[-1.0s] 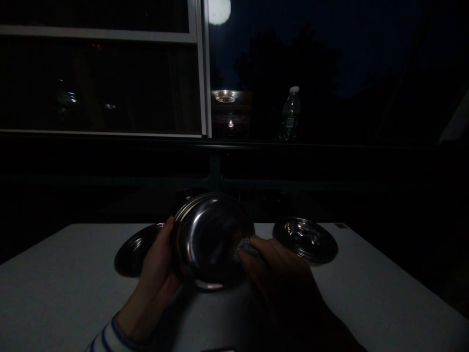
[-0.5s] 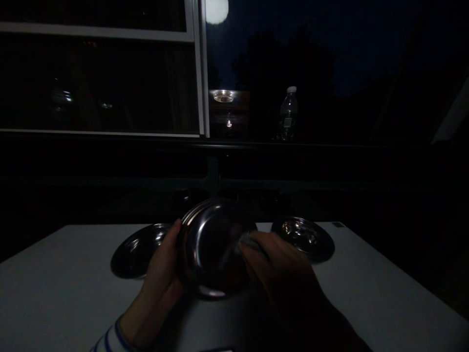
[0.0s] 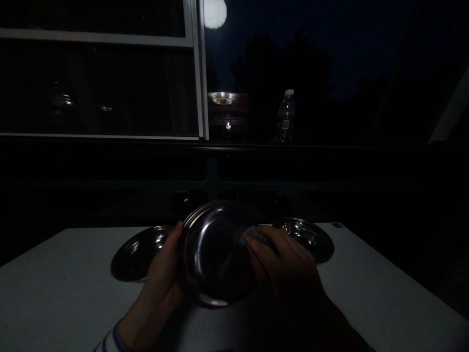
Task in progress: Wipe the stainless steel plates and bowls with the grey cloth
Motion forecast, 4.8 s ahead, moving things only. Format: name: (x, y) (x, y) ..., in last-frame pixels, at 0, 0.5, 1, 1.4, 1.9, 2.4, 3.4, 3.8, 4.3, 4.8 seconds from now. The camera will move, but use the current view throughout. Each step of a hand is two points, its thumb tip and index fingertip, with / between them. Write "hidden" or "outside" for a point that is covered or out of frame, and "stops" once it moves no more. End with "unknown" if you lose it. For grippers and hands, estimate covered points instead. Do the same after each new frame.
stainless steel bowl: (220, 253) (223, 258) (229, 273) (225, 267) (226, 277) (225, 268) (227, 278) (230, 276) (210, 250) (226, 261)
grey cloth: (253, 238) (228, 263) (237, 242) (218, 269) (223, 254) (207, 278) (237, 236) (252, 229) (219, 264) (225, 255)
left hand: (186, 228)/(196, 226) (193, 230)/(202, 231) (205, 234)/(212, 241) (199, 233)/(204, 238) (207, 235)/(215, 245) (203, 231)/(212, 245) (214, 237)/(220, 263) (209, 235)/(216, 251) (177, 228)/(187, 227) (193, 232)/(201, 236)
right hand: (255, 251)/(245, 242) (232, 271)/(225, 266) (229, 267)/(222, 253) (223, 282)/(214, 270) (214, 286)/(210, 270) (207, 302)/(199, 297) (237, 253)/(226, 244) (256, 233)/(246, 227) (222, 292)/(212, 277) (229, 271)/(220, 261)

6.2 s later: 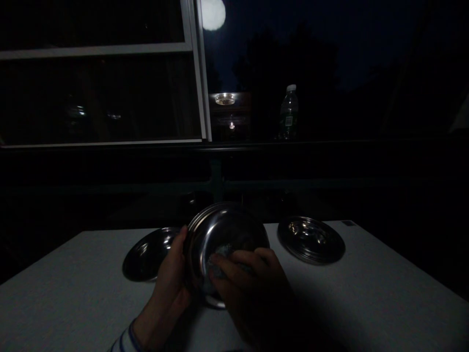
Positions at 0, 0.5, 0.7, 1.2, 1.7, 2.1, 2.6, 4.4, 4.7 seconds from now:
stainless steel bowl: (226, 255) (228, 257) (220, 249) (224, 250) (228, 255) (232, 260) (232, 256) (229, 277) (223, 268)
grey cloth: (221, 261) (223, 251) (242, 242) (221, 262) (250, 230) (239, 239) (210, 276) (222, 254) (218, 260)
left hand: (193, 232)/(203, 234) (194, 232)/(203, 233) (188, 231)/(197, 228) (190, 232)/(199, 230) (193, 230)/(205, 226) (198, 233)/(208, 233) (197, 233)/(208, 233) (204, 238)/(220, 264) unknown
right hand: (224, 285)/(211, 272) (226, 272)/(215, 260) (241, 262)/(232, 247) (229, 276)/(217, 262) (258, 251)/(246, 234) (245, 261)/(233, 247) (226, 292)/(209, 277) (219, 281)/(212, 263) (209, 303)/(203, 290)

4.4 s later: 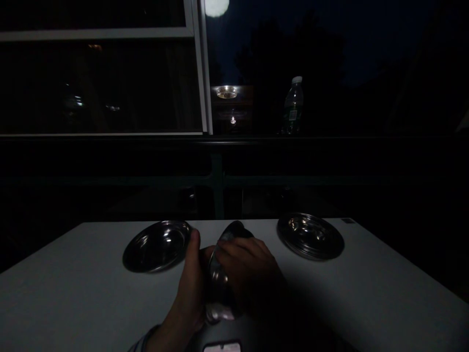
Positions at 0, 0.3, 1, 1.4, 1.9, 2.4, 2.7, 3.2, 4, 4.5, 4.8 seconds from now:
stainless steel bowl: (229, 271) (223, 262) (211, 243) (225, 255) (230, 269) (236, 275) (232, 266) (211, 241) (223, 240) (229, 259) (232, 256)
grey cloth: (222, 248) (218, 254) (244, 260) (239, 267) (232, 248) (248, 231) (264, 218) (256, 233) (231, 250) (243, 225) (202, 265)
right hand: (219, 274)/(212, 257) (209, 296)/(202, 282) (210, 301)/(204, 294) (199, 315)/(193, 306) (218, 288)/(208, 274) (259, 234)/(246, 224) (272, 220)/(260, 213) (260, 251)/(262, 219) (241, 269)/(226, 253) (251, 247)/(239, 223) (199, 301)/(186, 283)

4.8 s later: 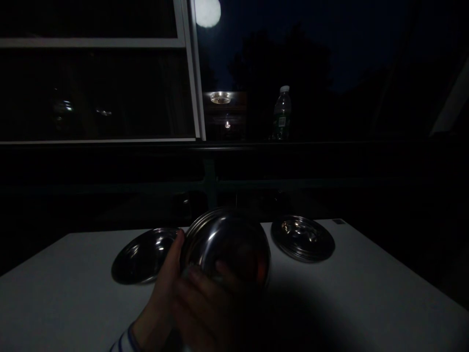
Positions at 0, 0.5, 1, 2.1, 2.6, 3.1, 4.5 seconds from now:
stainless steel bowl: (226, 262) (222, 262) (233, 282) (229, 280) (221, 269) (222, 265) (236, 285)
grey cloth: (194, 273) (237, 232) (247, 229) (246, 227) (223, 270) (221, 273) (247, 224)
left hand: (192, 232)/(206, 227) (190, 231)/(204, 231) (208, 241)/(217, 255) (207, 240)/(210, 264) (194, 234)/(202, 240) (193, 233)/(200, 240) (213, 245)/(220, 254)
right hand: (191, 310)/(178, 293) (244, 259)/(231, 233) (259, 237)/(243, 220) (259, 234)/(246, 220) (192, 327)/(180, 311) (193, 318)/(179, 302) (254, 237)/(242, 217)

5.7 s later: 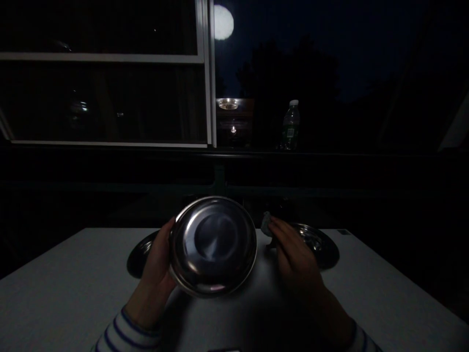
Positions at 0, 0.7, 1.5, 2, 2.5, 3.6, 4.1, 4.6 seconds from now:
stainless steel bowl: (213, 246) (238, 273) (259, 288) (256, 304) stops
grey cloth: (268, 229) (304, 277) (322, 286) (320, 292) (265, 283) (245, 272) (260, 274) (257, 268)
left hand: (183, 223)/(190, 221) (230, 245)/(226, 280) (284, 326)/(289, 322) (293, 282)/(279, 263) (255, 249)/(254, 251) (236, 229)/(233, 221) (250, 268)/(250, 270) (248, 243)/(254, 241)
right hand: (282, 244)/(267, 224) (314, 279)/(304, 260) (333, 270)/(325, 256) (326, 264)/(314, 251) (274, 253)/(269, 235) (266, 258)/(252, 244) (296, 239)/(283, 231) (297, 241)/(289, 230)

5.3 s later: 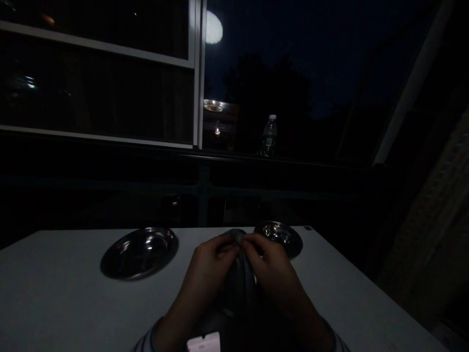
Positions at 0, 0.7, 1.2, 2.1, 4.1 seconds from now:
stainless steel bowl: (234, 288) (234, 288) (234, 288) (234, 288) (234, 279)
grey cloth: (238, 266) (238, 251) (235, 241) (250, 262) (231, 255)
left hand: (239, 247)/(242, 239) (200, 227)/(198, 218) (190, 223)/(191, 228) (235, 255)/(234, 275) (211, 264)/(218, 263)
right hand: (243, 243)/(233, 242) (284, 227)/(277, 220) (287, 223)/(280, 222) (287, 223)/(283, 209) (232, 253)/(229, 251)

